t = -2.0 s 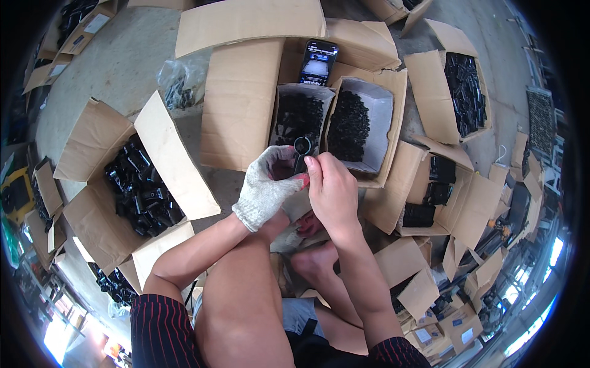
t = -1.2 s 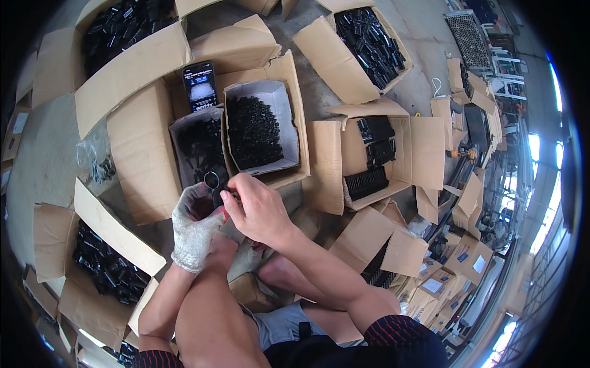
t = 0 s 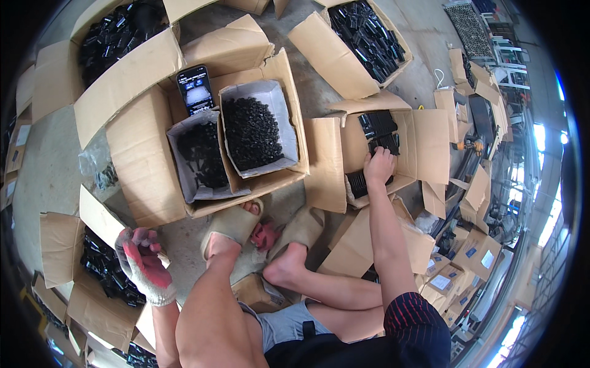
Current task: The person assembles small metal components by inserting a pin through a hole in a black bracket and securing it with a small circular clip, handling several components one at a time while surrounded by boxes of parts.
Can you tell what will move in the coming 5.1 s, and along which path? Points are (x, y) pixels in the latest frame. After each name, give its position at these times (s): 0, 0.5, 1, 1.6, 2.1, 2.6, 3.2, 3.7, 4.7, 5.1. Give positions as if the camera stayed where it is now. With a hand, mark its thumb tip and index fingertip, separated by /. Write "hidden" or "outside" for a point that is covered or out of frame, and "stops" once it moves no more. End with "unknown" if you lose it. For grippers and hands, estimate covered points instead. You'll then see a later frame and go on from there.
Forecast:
black metal ring bracket: hidden hidden (398, 151) (219, 188) (223, 203) (219, 192) (218, 195) (223, 197) (241, 193) (226, 203)
left hand: (126, 243)/(128, 231) (137, 230)/(138, 217) (173, 221)/(167, 204) (222, 205)/(205, 163) (221, 216)/(203, 168) (214, 201)/(203, 171) (217, 197)/(209, 173) (226, 205)/(210, 175) (220, 215)/(205, 176) (228, 225)/(218, 186)
right hand: (370, 155)/(379, 150) (371, 152)/(380, 148) (399, 151)/(405, 147) (241, 193)/(237, 189) (236, 207)/(236, 202) (245, 199)/(245, 194) (238, 214)/(230, 210) (234, 212)/(233, 192) (246, 201)/(242, 178) (237, 216)/(237, 187)

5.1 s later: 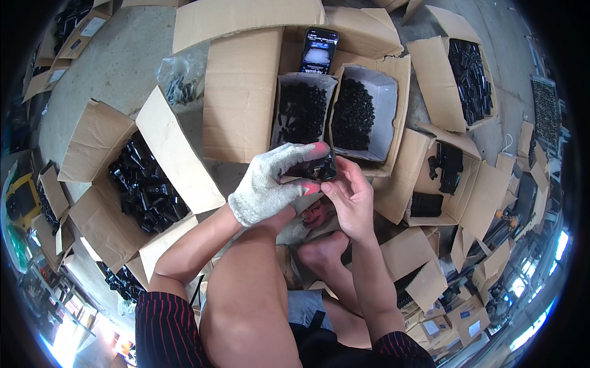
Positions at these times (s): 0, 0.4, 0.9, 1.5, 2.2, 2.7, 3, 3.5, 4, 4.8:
black metal ring bracket: (317, 168) (317, 173) (317, 175) (312, 183) (278, 172) (279, 158) (298, 172) (309, 165) (315, 157) (310, 150)
small black pin: hidden hidden hidden hidden hidden (298, 156) (306, 169) hidden hidden hidden
left hand: (313, 190)/(321, 148) (312, 197)/(322, 155) (313, 202)/(316, 157) (310, 205)/(311, 158) (277, 184)/(268, 143) (276, 170)/(266, 130) (297, 188)/(291, 141) (307, 186)/(311, 140) (313, 172)/(311, 150) (307, 160)/(303, 153)
right hand: (320, 184)/(329, 158) (319, 190)/(325, 168) (319, 187)/(326, 162) (322, 180)/(325, 166) (295, 110)/(294, 108) (304, 158)/(306, 152) (312, 172)/(315, 165) (315, 184)/(321, 169) (325, 157)/(318, 154) (350, 127)/(353, 125)

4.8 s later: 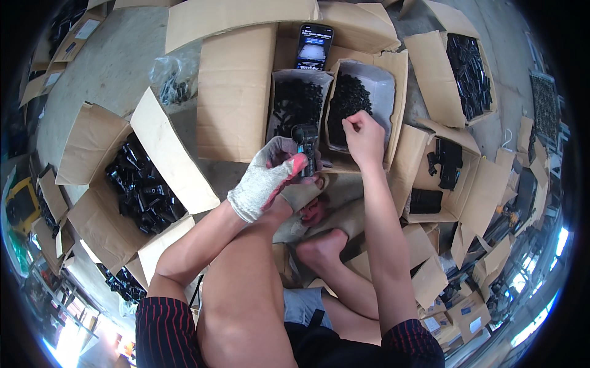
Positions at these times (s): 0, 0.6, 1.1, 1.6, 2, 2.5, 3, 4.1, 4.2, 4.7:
black metal ring bracket: (305, 147) (305, 143) (306, 145) (307, 145) (303, 147) (305, 158) (447, 175) hidden hidden hidden
black metal ring bracket: hidden hidden hidden hidden hidden hidden (125, 193) (361, 192) (340, 180) (320, 171)
small circular clip: (345, 121) (316, 150) (315, 147) hidden hidden hidden hidden hidden hidden hidden
left hand: (302, 158)/(299, 151) (302, 158)/(294, 144) (308, 158)/(296, 142) (308, 160)/(298, 146) (302, 163)/(293, 145) (301, 171)/(294, 156) (121, 197)/(121, 191) (341, 207)/(350, 155) (338, 197)/(340, 159) (311, 184)/(313, 152)
right hand: (347, 123)/(350, 121) (317, 153)/(321, 146) (316, 147)/(322, 151) (311, 149)/(324, 160) (306, 153)/(321, 164) (323, 162)/(324, 178) (438, 180)/(443, 178) (359, 187)/(361, 181) (339, 182)/(336, 176) (329, 175)/(333, 157)

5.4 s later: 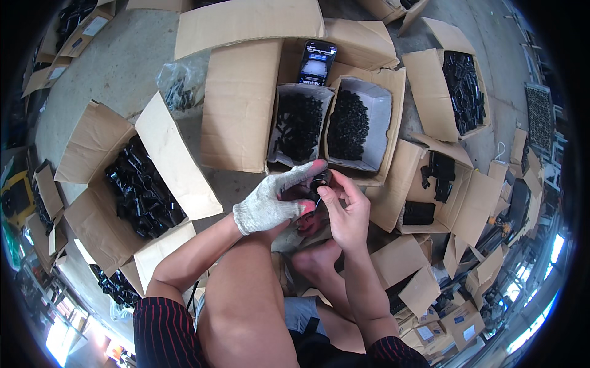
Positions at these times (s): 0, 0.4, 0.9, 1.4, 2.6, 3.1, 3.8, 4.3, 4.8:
black metal ring bracket: (318, 186) (316, 188) (313, 192) (305, 197) (286, 173) (303, 173) (303, 158) (302, 154) (299, 146)
left hand: (309, 210)/(318, 164) (309, 210)/(318, 168) (304, 215)/(315, 173) (299, 213)/(304, 174) (284, 186)/(276, 146) (295, 191)/(303, 146) (303, 172)/(303, 160) (303, 170)/(301, 156) (301, 166)/(291, 143)
right hand: (318, 188)/(326, 171) (319, 189)/(326, 175) (317, 195)/(321, 183) (315, 188)/(316, 178) (302, 176)/(302, 168) (302, 178)/(300, 167) (341, 138)/(345, 131) (337, 134)/(341, 133) (314, 160)/(315, 154)

